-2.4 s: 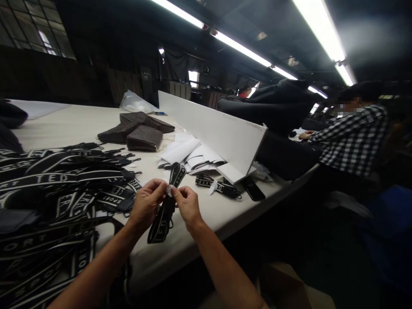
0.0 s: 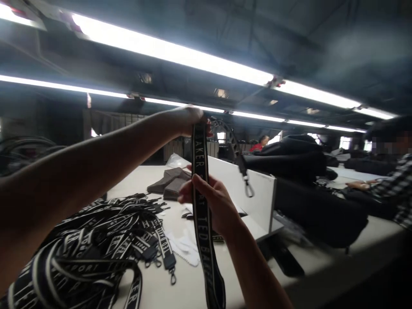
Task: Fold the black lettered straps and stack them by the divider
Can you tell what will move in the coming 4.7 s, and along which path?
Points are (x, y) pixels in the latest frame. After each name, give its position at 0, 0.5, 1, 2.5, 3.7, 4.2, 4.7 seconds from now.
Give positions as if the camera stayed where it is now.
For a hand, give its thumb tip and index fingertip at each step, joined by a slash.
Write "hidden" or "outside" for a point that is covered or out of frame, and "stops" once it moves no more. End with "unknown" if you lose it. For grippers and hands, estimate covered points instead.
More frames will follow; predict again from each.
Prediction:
black lettered strap: (202, 202) (248, 211) (240, 201) (216, 204) (207, 223) (203, 201) (168, 212)
left hand: (208, 124)/(211, 123) (229, 157)/(234, 170) (242, 202)/(242, 198) (219, 211)/(218, 215) (208, 205)/(210, 210) (205, 190)/(209, 193) (170, 205)/(173, 209)
right hand: (198, 175)/(188, 169) (238, 156)/(230, 160) (245, 133)/(230, 146) (239, 178)/(234, 197) (211, 218)/(211, 219) (208, 196)/(202, 203) (194, 207)/(191, 212)

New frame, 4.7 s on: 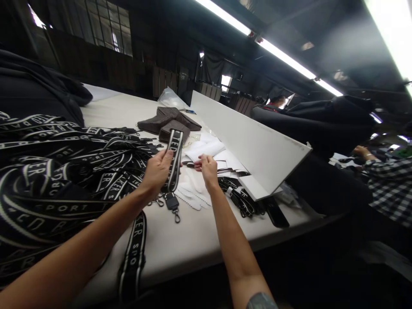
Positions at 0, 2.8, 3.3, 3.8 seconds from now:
black lettered strap: (173, 160) (185, 193) (180, 206) (179, 213)
white paper strip: (196, 167) (187, 183) (184, 185) (187, 188)
right hand: (200, 159)/(196, 163) (191, 189)/(189, 183) (185, 186)/(183, 188) (186, 188)/(188, 191)

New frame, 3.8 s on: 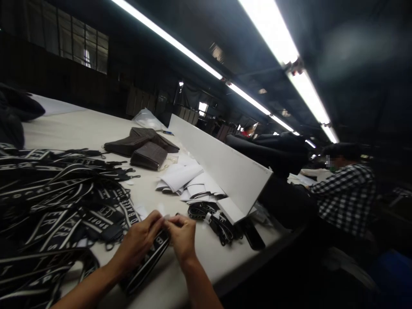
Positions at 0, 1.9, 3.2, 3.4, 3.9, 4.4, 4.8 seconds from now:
black lettered strap: (151, 253) (192, 241) (212, 208) (209, 209) (209, 211) (217, 214) (230, 222)
black lettered strap: hidden hidden hidden hidden outside outside (206, 152)
white paper strip: (164, 220) (196, 228) (206, 203) (205, 203) (207, 206) (212, 210) (219, 214)
left hand: (163, 220)/(161, 227) (180, 213)/(181, 213) outside outside outside outside (235, 141)/(231, 131)
right hand: (162, 220)/(164, 223) (191, 214)/(188, 228) (207, 211)/(205, 204) (204, 219)/(202, 206) (205, 220)/(202, 209) (195, 203)/(197, 192) (250, 153)/(236, 143)

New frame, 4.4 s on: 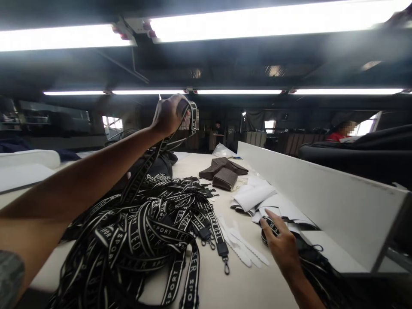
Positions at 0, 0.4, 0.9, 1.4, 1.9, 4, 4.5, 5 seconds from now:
black lettered strap: (158, 146) (251, 166) (286, 143) (297, 186) (275, 208) (246, 212) (235, 209) (219, 212)
left hand: (187, 100)/(190, 104) (279, 152)/(276, 144) (274, 139)/(275, 143) (315, 140)/(317, 149) (289, 136)/(285, 141) unknown
right hand: (263, 220)/(266, 210) (284, 161)/(278, 154) outside (308, 218)/(304, 217) (282, 223)/(270, 222) (245, 211)/(243, 208) (233, 205)/(239, 201) (221, 201)/(222, 200)

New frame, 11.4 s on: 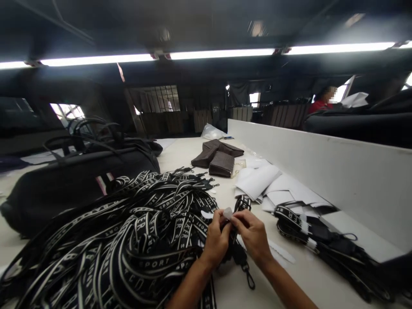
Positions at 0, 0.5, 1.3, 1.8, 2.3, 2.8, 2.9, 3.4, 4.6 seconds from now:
black lettered strap: (234, 228) (236, 228) (238, 232) (235, 234) (229, 240) (234, 241) (233, 242) (232, 234) (227, 233)
white paper strip: (227, 214) (230, 215) (234, 215) (239, 215) (229, 222) (229, 219) (230, 219) (228, 217) (222, 218)
left hand: (233, 222)/(230, 215) (232, 224)/(230, 216) (231, 220)/(236, 220) (225, 213)/(227, 216) (229, 217)/(227, 219) (227, 219)/(230, 223) (229, 221)/(234, 225) (231, 218)/(229, 224) (222, 215)/(218, 218)
right hand: (233, 217)/(232, 218) (232, 214)/(234, 217) (234, 216)/(233, 220) (238, 211)/(240, 219) (227, 222)/(231, 225) (228, 219)/(231, 223) (231, 220)/(232, 224) (233, 219)/(233, 221) (227, 220)/(231, 228)

